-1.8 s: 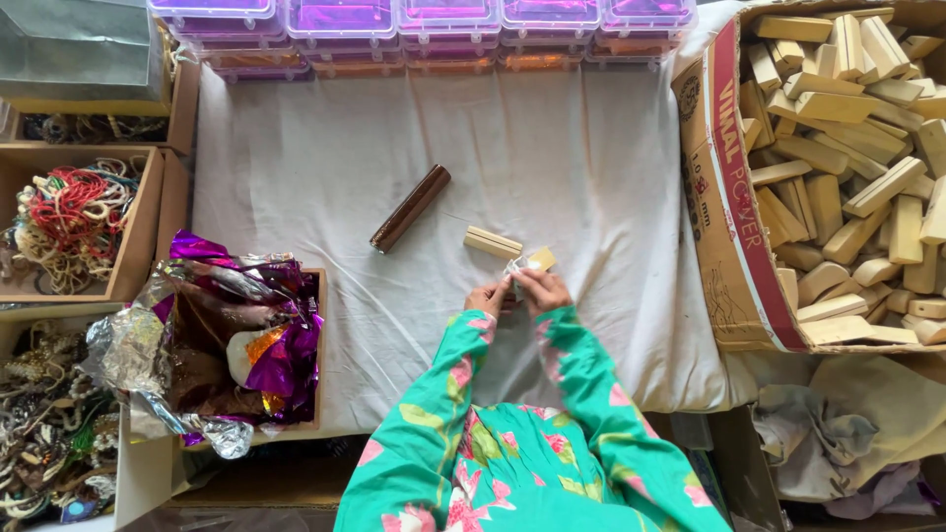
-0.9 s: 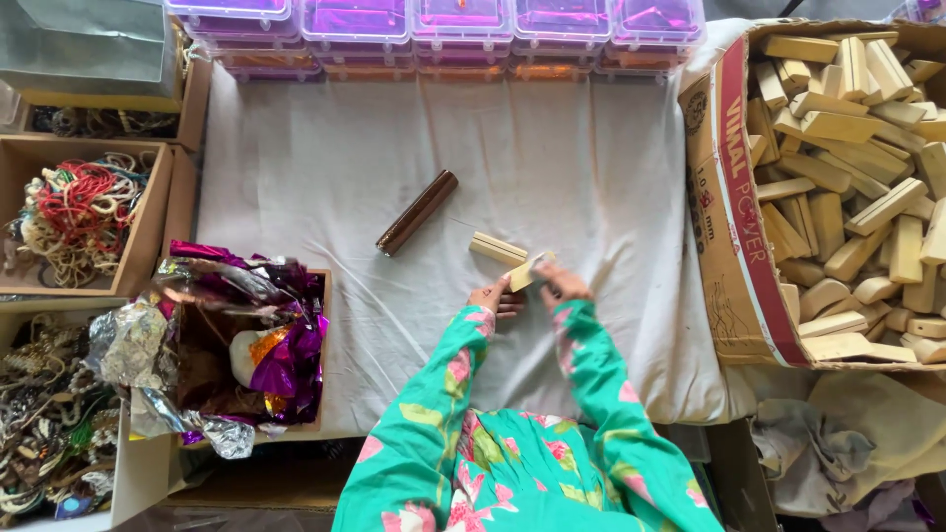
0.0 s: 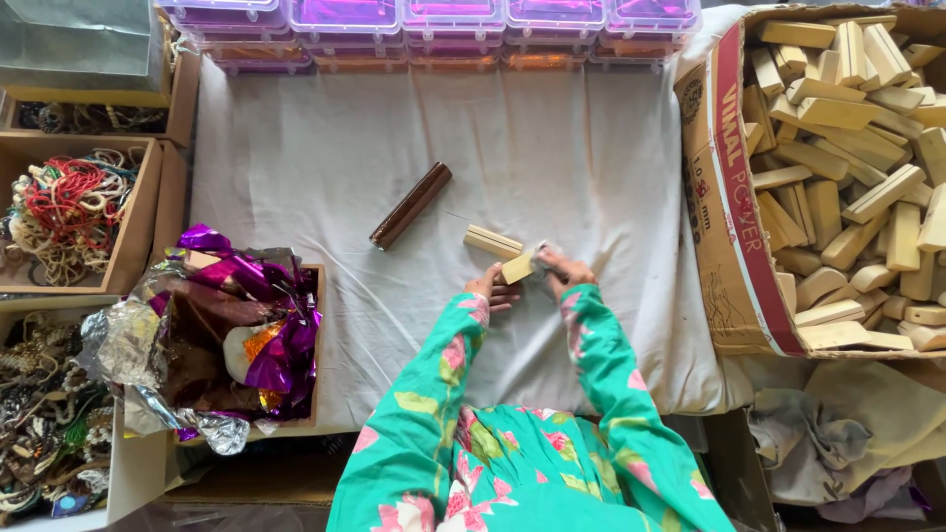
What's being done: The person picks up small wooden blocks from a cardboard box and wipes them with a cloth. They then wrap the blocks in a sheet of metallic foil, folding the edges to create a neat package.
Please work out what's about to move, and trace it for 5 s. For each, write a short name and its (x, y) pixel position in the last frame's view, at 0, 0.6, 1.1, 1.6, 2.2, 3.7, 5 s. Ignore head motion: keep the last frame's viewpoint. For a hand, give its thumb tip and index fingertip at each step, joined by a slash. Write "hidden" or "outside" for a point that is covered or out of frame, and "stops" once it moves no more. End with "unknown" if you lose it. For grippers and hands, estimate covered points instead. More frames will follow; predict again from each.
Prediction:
light wooden block: (525, 265) (521, 263) (532, 260) (532, 258) (532, 251) (508, 210) (508, 210)
light wooden block: (494, 242) (494, 242) (494, 242) (494, 242) (494, 242) (509, 265) (521, 258)
small white wiping cloth: (542, 254) (537, 253) (515, 265) (528, 261) (520, 257) (527, 264) (507, 276)
left hand: (498, 263)/(508, 279) (497, 262)/(509, 279) (494, 270)/(512, 290) (508, 275)/(505, 276) (517, 280)/(507, 269) (509, 274)/(499, 257) (497, 272)/(502, 266)
right hand: (549, 273)/(541, 254) (535, 271)/(525, 256) (523, 281)/(511, 266) (532, 266)/(525, 253) (528, 271)/(519, 257) (537, 273)/(534, 255) (521, 284)/(506, 271)

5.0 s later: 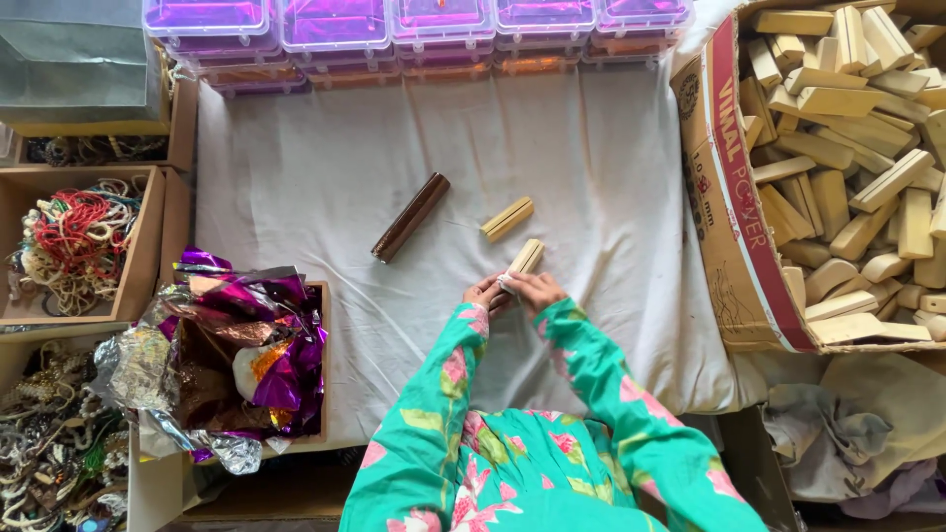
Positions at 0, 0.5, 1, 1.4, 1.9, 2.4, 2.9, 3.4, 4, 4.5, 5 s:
small white wiping cloth: (508, 282) (512, 278) (537, 249) (543, 240) (521, 256) (508, 270) (506, 272) (505, 269) (528, 248) (532, 250) (538, 250)
left hand: (500, 278)/(505, 272) (501, 277)/(506, 272) (517, 288)/(507, 264) (514, 288)/(507, 268) (510, 288)/(504, 269) (509, 289)/(503, 269) (510, 288)/(504, 269) (508, 286)/(502, 269) (510, 288)/(504, 266) (508, 289)/(501, 270) (519, 299)/(502, 277)
right hand: (523, 290)/(507, 277) (527, 280)/(512, 267) (538, 260)/(530, 245) (544, 255)/(535, 240) (529, 275)/(515, 261) (522, 287)/(505, 272) (523, 284)/(505, 270) (520, 282)/(502, 268) (537, 267)/(522, 253) (536, 271)/(522, 256) (546, 269)/(534, 254)

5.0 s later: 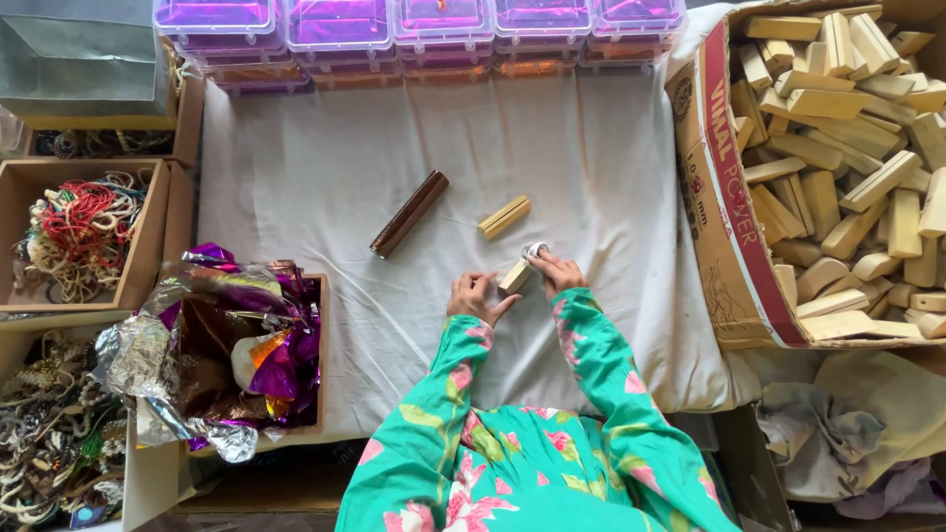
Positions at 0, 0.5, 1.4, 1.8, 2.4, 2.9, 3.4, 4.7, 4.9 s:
small white wiping cloth: (535, 253) (527, 261) (529, 256) (532, 252) (508, 277) (550, 252) (537, 262) (523, 277) (551, 262)
right hand: (543, 272)/(530, 256) (533, 280)/(521, 261) (535, 278)/(519, 261) (537, 271)/(521, 256) (528, 293)/(510, 278) (555, 271)/(544, 252) (546, 278)/(529, 263) (534, 295)/(522, 276) (555, 282)/(545, 261)

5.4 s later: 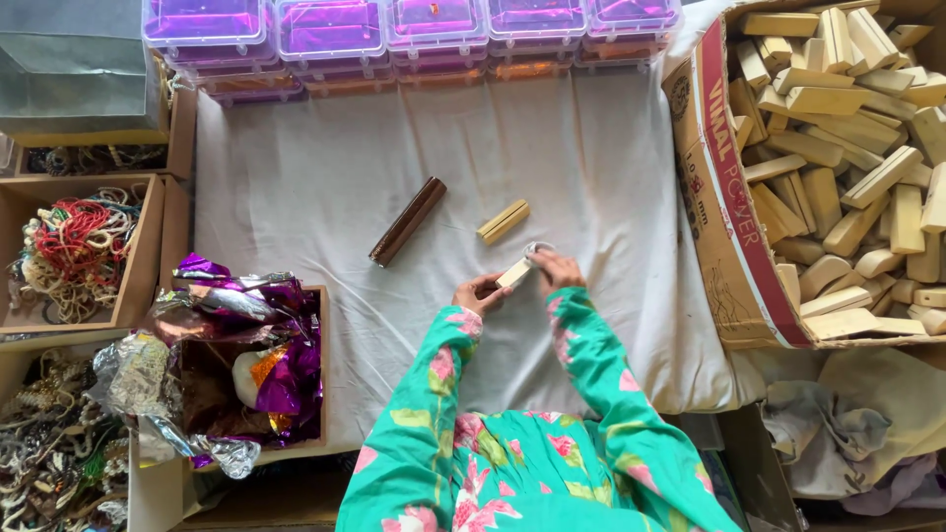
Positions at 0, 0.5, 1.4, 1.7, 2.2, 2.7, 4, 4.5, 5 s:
light wooden block: (503, 222) (503, 222) (503, 222) (503, 222) (503, 222) (509, 240) (505, 263) (502, 279) (498, 280)
light wooden block: (519, 270) (521, 266) (520, 264) (519, 266) (479, 246) (485, 246) (498, 257) (499, 271) (496, 271)
small white wiping cloth: (538, 253) (520, 273) (502, 273) (573, 227) (601, 225) stops
left hand: (508, 289)/(506, 274) (505, 290)/(503, 273) (503, 292)/(499, 276) (507, 291)/(501, 271) (477, 273)/(473, 265) (482, 272)/(475, 258) (490, 286)/(467, 262) (489, 298)/(478, 265) (484, 297)/(474, 266)
right hand: (537, 268)/(528, 255) (532, 278)/(517, 267) (516, 286)/(500, 272) (574, 246)/(560, 228) (521, 226)/(510, 196) (510, 252)/(512, 248) (548, 261)/(548, 249) (520, 278)/(509, 250) (519, 282)/(506, 259)

